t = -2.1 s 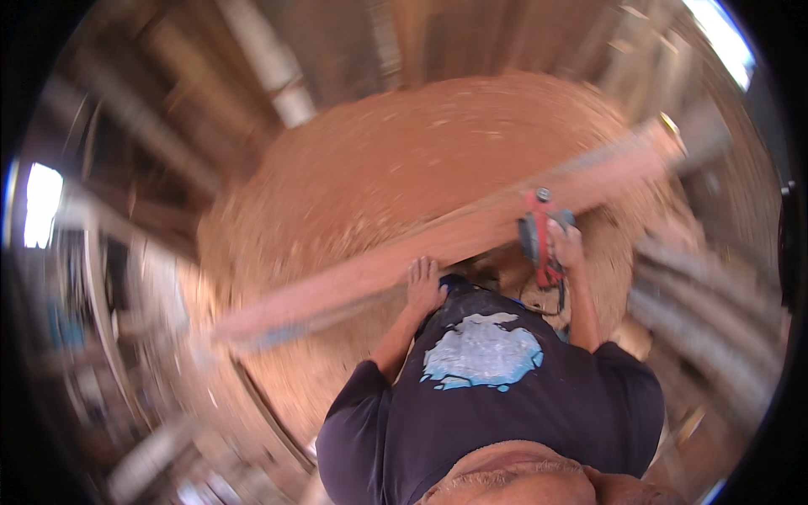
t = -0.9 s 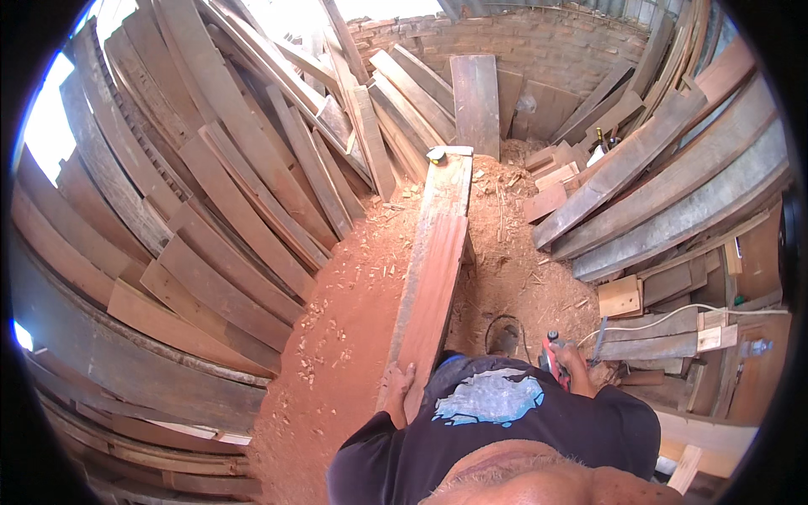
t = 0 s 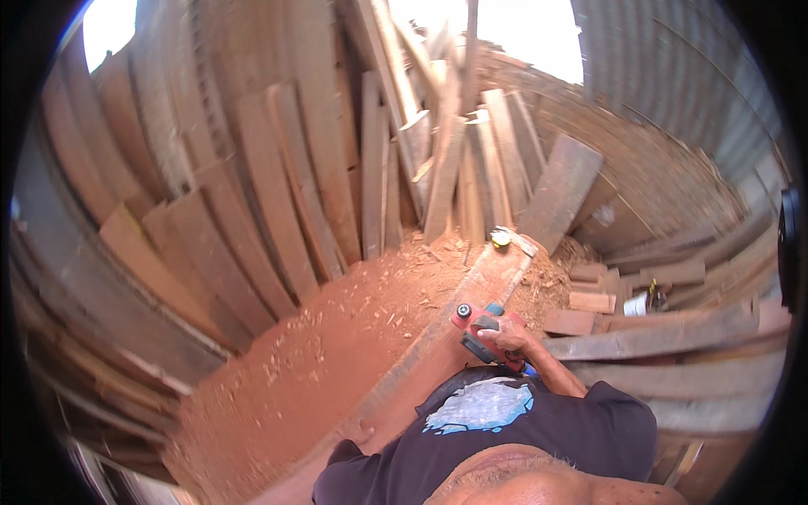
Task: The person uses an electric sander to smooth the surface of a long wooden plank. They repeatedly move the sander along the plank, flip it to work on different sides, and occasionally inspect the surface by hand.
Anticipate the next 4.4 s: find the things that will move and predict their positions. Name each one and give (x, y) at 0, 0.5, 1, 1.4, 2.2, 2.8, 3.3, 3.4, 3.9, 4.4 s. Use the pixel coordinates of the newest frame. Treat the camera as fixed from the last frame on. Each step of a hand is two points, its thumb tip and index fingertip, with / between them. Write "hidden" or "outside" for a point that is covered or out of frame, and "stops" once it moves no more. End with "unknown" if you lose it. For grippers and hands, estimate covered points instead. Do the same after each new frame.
red electric planer: (487, 335) (436, 330) (455, 343) (485, 333) (412, 407) (355, 459) (320, 480) (310, 485) (281, 498) outside
black power cord: (468, 409) (468, 409) (468, 409) (507, 357) (513, 361) (493, 399) (460, 475) (451, 484) (431, 501) outside
left hand: (371, 419)/(348, 405) (382, 417)/(371, 444) (491, 364)/(481, 379) (513, 340)/(500, 347) (514, 367)/(508, 371) (490, 415)/(489, 416) (442, 493)/(446, 496) (432, 500)/(438, 503) outside outside
right hand: (480, 334)/(479, 323) (432, 331)/(440, 325) (453, 337)/(462, 329) (501, 327)/(494, 325) (421, 414)/(418, 402) (350, 465)/(351, 450) (307, 486)/(322, 472) (300, 491)/(313, 478) (272, 504)/(279, 494) outside/(250, 504)

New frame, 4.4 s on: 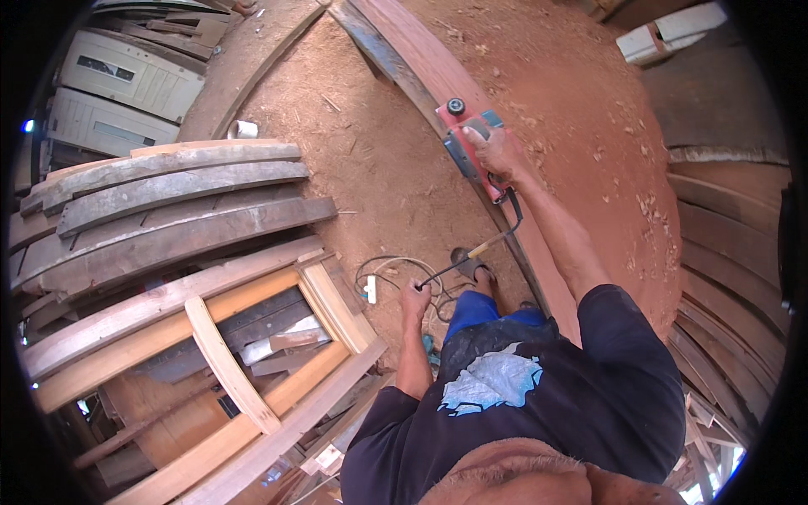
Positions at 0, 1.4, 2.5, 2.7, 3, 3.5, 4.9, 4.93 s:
red electric planer: (473, 145) (378, 21) (455, 48) (520, 120) (531, 268) (432, 362) (575, 456) (585, 455)
black power cord: (424, 283) (381, 202) hidden hidden (484, 340) stops
left hand: (427, 283)/(421, 288) (367, 165)/(362, 175) (371, 63)/(363, 39) (395, 80)/(408, 55) (438, 140)/(465, 120) (480, 147)/(495, 118) (566, 306)/(588, 282) (566, 309)/(587, 283)
right hand: (465, 131)/(474, 133) (361, 8)/(376, 22) (462, 30)/(459, 42) (537, 108)/(525, 116) (548, 277)/(534, 273) (449, 375)/(440, 367) (583, 461)/(576, 458) (589, 461)/(582, 458)

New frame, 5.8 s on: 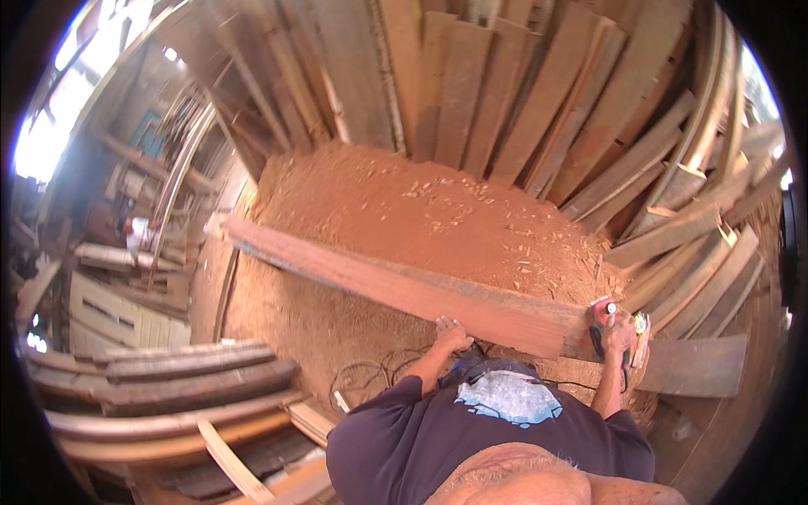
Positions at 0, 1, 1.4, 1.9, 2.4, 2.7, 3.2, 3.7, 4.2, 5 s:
long reddish wooden plank: (423, 297) (408, 292) (408, 304) (397, 308) (406, 303) (407, 299) (409, 297) (415, 300) (420, 306) (398, 295)
left hand: (471, 340)/(453, 319) (441, 322)/(439, 334) (438, 323)/(441, 324) (434, 327)/(432, 337) (443, 315)/(441, 325) (445, 307)/(438, 311) (437, 312)/(438, 316) (445, 316)/(438, 314) (454, 315)/(451, 315) (440, 300)/(411, 315)
right hand: (608, 316)/(617, 315) (558, 322)/(562, 326) (552, 345)/(563, 341) (544, 353)/(559, 361) (559, 345)/(572, 352) (564, 338)/(575, 347) (567, 337)/(577, 346) (563, 337)/(573, 345) stops

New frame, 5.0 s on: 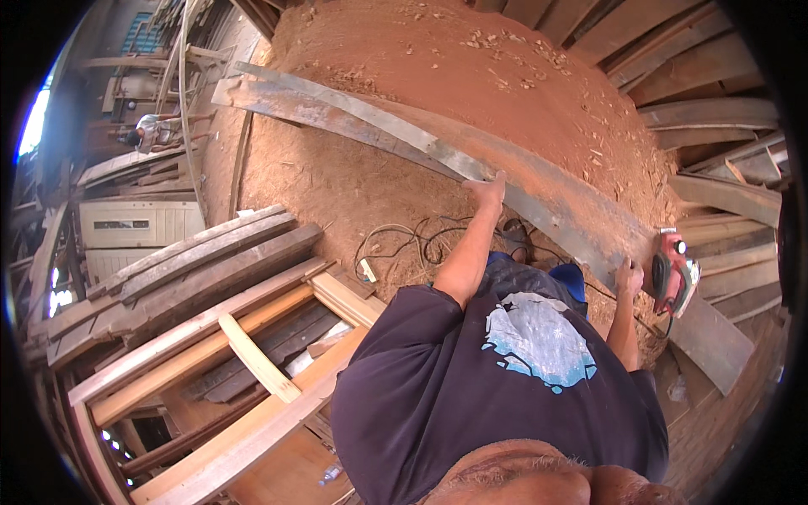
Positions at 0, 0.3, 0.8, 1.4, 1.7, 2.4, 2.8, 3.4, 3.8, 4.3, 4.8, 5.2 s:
long reddish wooden plank: (452, 159) (452, 166) (451, 178) (444, 178) (442, 176) (452, 183) (454, 181) (448, 180) (450, 180) (450, 179) (449, 178) (452, 172)
left hand: (502, 173)/(464, 185) (497, 185)/(469, 187) (480, 198)/(475, 198) (475, 197)/(481, 202) (475, 196)/(482, 203) (480, 209)/(477, 204) (479, 208)/(478, 208) (481, 208)/(478, 210) (482, 207)/(479, 211) (482, 208)/(479, 212) (480, 207)/(478, 206) (489, 202)/(486, 204)
right hand: (627, 256)/(629, 261) (624, 267)/(631, 272) (608, 282)/(603, 291) unknown

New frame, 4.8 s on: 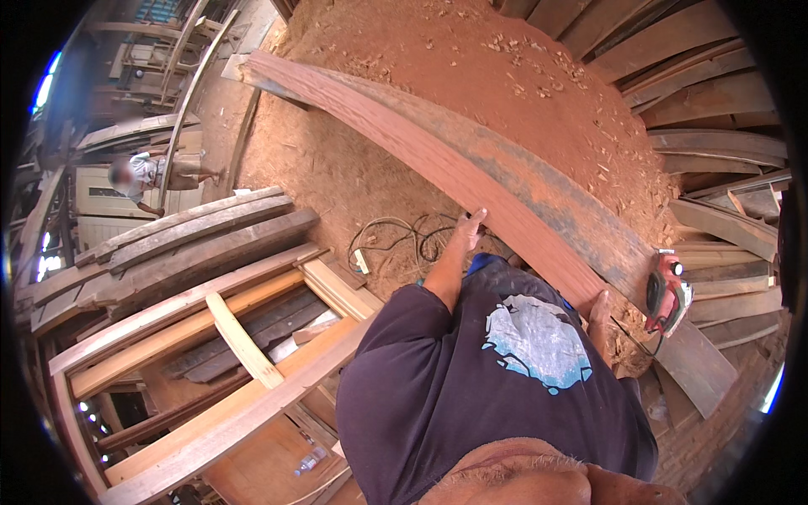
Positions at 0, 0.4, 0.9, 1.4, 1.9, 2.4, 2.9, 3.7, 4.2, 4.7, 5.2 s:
long reddish wooden plank: (457, 174) (462, 169) (458, 158) (456, 153) (458, 149) (478, 168) (477, 161) (475, 155) (462, 180) (452, 184) (454, 185)
left hand: (486, 207)/(482, 205) (495, 203)/(491, 205) (513, 184)/(506, 188) (511, 179)/(500, 181) (511, 179)/(488, 185) (524, 289)/(515, 291) (530, 291)/(524, 291) (496, 311)/(493, 310) (525, 301)/(512, 295) (546, 314)/(532, 300) (537, 320)/(523, 308)

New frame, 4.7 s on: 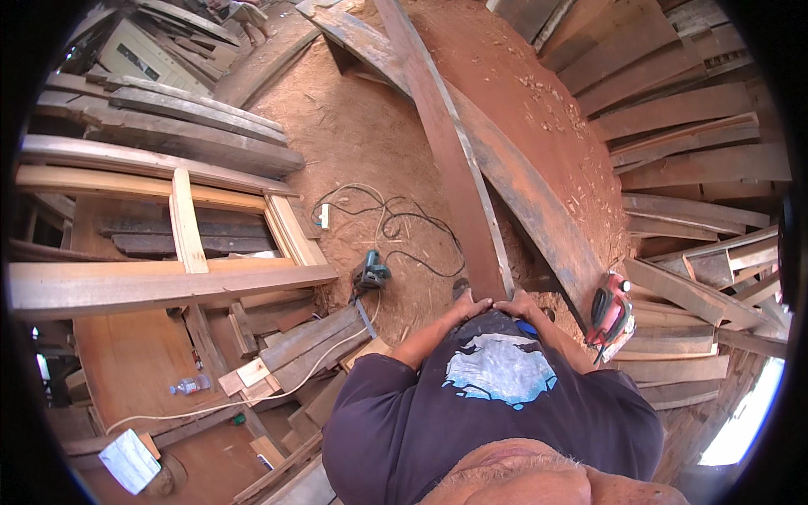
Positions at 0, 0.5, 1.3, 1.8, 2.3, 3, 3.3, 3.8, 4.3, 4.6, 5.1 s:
long reddish wooden plank: (452, 151) (451, 158) (453, 174) (458, 172) (422, 182) (500, 178) (507, 164) (491, 149) (485, 144) (484, 143) (490, 148)
left hand: (492, 300)/(480, 289) (482, 302)/(470, 291) (495, 298)/(486, 292) (522, 290)/(519, 293) (472, 307)/(465, 307) (548, 264)/(549, 272) (521, 298)/(513, 306) (442, 301)/(435, 305) (468, 302)/(461, 305) (447, 303)/(439, 306) (484, 284)/(478, 287)
right hand: (497, 306)/(515, 296) (489, 298)/(497, 297) (503, 285)/(514, 288) (532, 273)/(539, 276) (503, 313)/(504, 316) (572, 262)/(571, 267) (592, 253)/(601, 246) (560, 279)/(581, 241) (565, 278)/(583, 239) (559, 276)/(581, 238) (559, 267)/(582, 241)

